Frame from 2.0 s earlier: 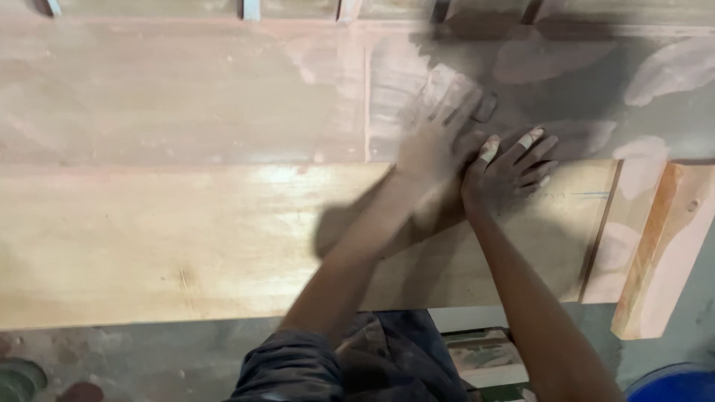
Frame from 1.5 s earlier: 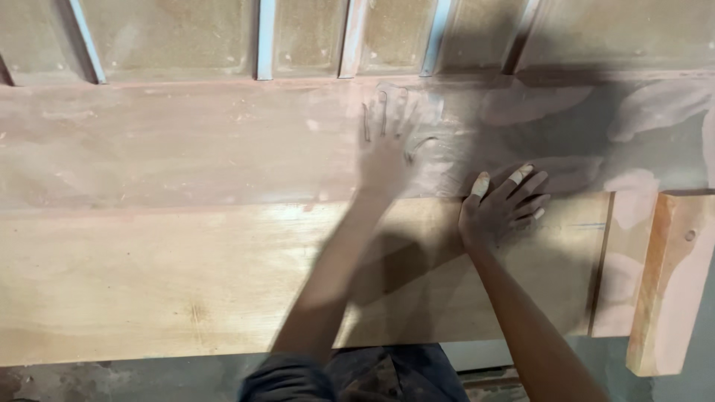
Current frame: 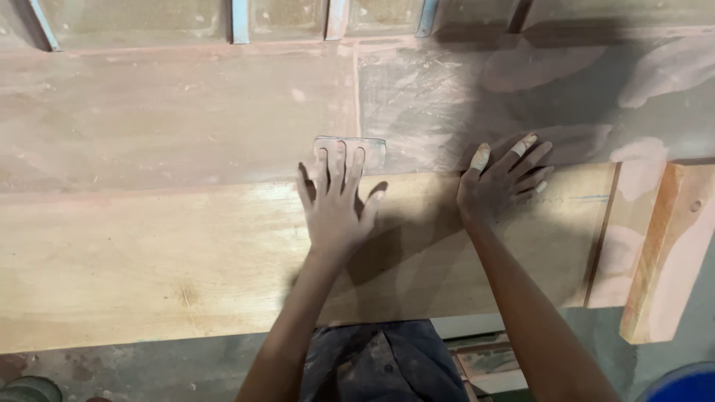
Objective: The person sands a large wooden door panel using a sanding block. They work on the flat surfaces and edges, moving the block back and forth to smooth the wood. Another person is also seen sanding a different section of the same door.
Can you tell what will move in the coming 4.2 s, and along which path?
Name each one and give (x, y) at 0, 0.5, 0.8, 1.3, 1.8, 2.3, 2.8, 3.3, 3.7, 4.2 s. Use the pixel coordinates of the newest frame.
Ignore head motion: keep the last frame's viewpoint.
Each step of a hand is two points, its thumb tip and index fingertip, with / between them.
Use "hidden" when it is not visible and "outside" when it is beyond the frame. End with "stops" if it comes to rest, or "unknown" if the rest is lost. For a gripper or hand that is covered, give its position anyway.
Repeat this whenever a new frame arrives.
small grey sanding pad: (351, 153) (336, 141) (324, 157) (344, 144) (359, 82) (283, 138) (342, 172) (355, 160) (268, 159) (287, 160)
left hand: (381, 181)/(360, 140) (359, 168)/(331, 127) (353, 180)/(317, 142) (379, 169)/(353, 123) (386, 113)/(354, 69) (317, 159)/(266, 136) (365, 201)/(332, 162) (371, 203)/(352, 163) (298, 181)/(256, 154) (280, 181)/(281, 176)

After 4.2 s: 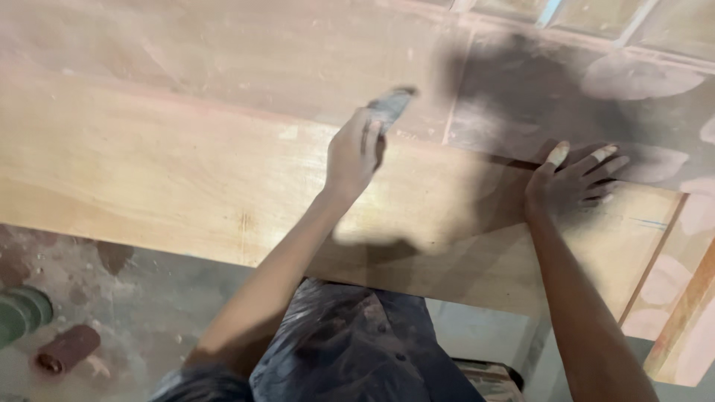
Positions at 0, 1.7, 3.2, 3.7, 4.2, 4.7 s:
small grey sanding pad: (390, 107) (398, 263) hidden hidden (477, 28) (459, 28)
left hand: (379, 125)/(378, 122) (404, 284)/(406, 272) (372, 234)/(382, 203) (416, 175)/(426, 152) (428, 64)/(417, 17) (422, 65)/(418, 20)
right hand: (563, 146)/(611, 150) (456, 321)/(459, 326) (400, 220)/(403, 191) (432, 198)/(444, 171) (447, 84)/(468, 44) (446, 77)/(451, 61)

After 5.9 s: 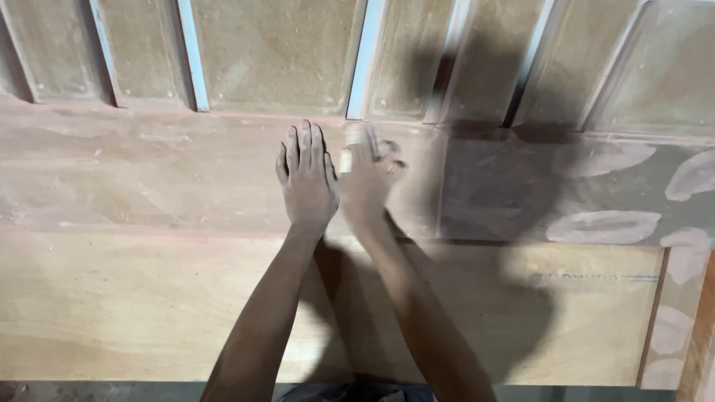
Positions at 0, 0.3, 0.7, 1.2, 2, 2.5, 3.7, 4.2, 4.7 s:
small grey sanding pad: (361, 132) (444, 138) (428, 132) (407, 136) (429, 133) (415, 138) (534, 145) (442, 142) (483, 137)
right hand: (357, 171)/(364, 138) (405, 171)/(423, 134) (385, 164)/(403, 132) (391, 158)/(408, 133) (392, 163)/(404, 135) (403, 157)/(421, 139) (502, 158)/(528, 140) (422, 161)/(446, 136) (445, 164)/(462, 136)

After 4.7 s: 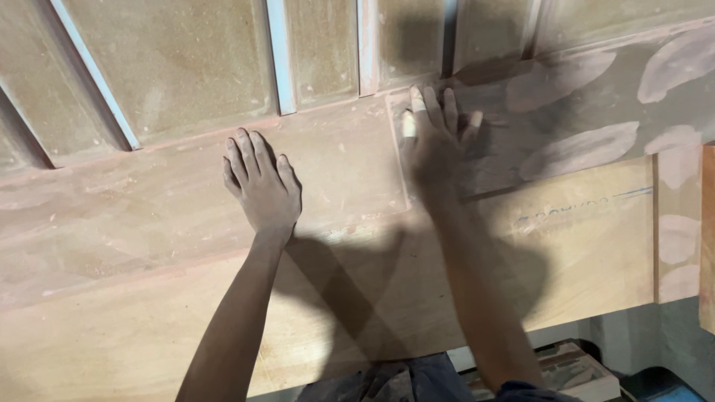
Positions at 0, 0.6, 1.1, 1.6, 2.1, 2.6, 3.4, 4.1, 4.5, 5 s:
small grey sanding pad: (430, 98) (448, 96) (410, 102) (424, 109) (533, 95) hidden hidden (567, 134) (539, 151) (649, 103)
right hand: (400, 137)/(408, 104) (401, 127)/(424, 95) (384, 134)/(406, 102) (405, 151)/(422, 121) (449, 150)/(472, 125) (447, 179)/(468, 159) (441, 201)/(456, 182) (521, 165)/(555, 133) (624, 161)/(645, 126) (709, 147)/outside

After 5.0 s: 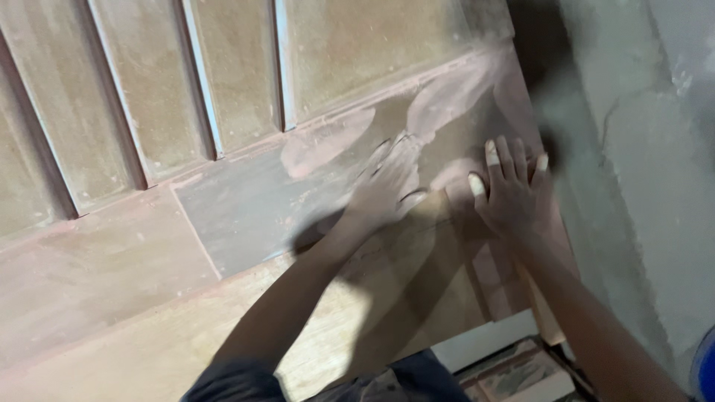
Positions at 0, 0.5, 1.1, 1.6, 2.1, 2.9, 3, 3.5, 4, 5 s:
small grey sanding pad: (404, 150) (437, 164) (434, 159) (439, 173) (394, 133) (278, 188) (338, 151) (361, 150) (285, 183) (273, 155)
left hand: (413, 204)/(406, 158) (432, 207)/(439, 162) (415, 226)/(421, 174) (423, 232)/(434, 182) (422, 178)/(391, 130) (350, 183)/(294, 162) (384, 174)/(331, 146) (383, 187)/(350, 151) (337, 195)/(296, 169) (330, 152)/(284, 140)
right hand: (476, 177)/(493, 145) (479, 176)/(492, 149) (488, 171)/(499, 146) (488, 173)/(499, 149) (480, 175)/(492, 154) (478, 176)/(494, 155) (474, 176)/(491, 155) (471, 178)/(492, 154) (474, 174)/(491, 154) (460, 102)/(498, 93)

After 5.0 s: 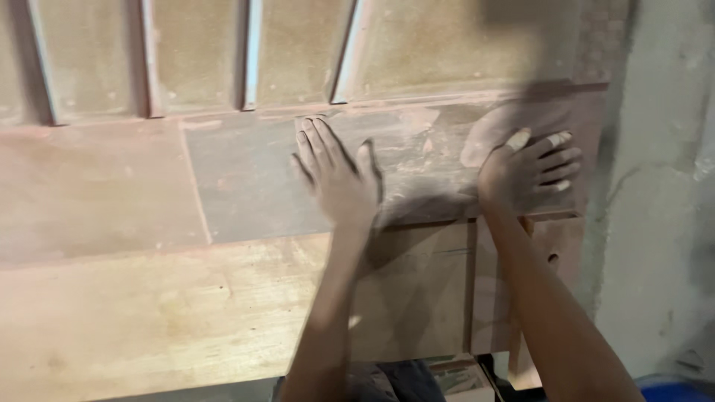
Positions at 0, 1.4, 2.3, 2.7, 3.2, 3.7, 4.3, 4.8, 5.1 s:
small grey sanding pad: (313, 125) (455, 141) (376, 153) (457, 102) (559, 94) (628, 88) (596, 101) (587, 103) (570, 123)
left hand: (378, 143)/(331, 111) (486, 134)/(470, 98) (376, 193)/(390, 155) (421, 143)/(444, 118) (503, 156)/(510, 127) (578, 131)/(602, 107) (520, 160)/(555, 118) (532, 175)/(566, 138) (516, 175)/(543, 145)
right hand: (527, 130)/(572, 135) (525, 115)/(575, 98) (534, 126)/(575, 104) (574, 205)/(588, 186) (517, 253)/(544, 228) (523, 257)/(546, 231) stops

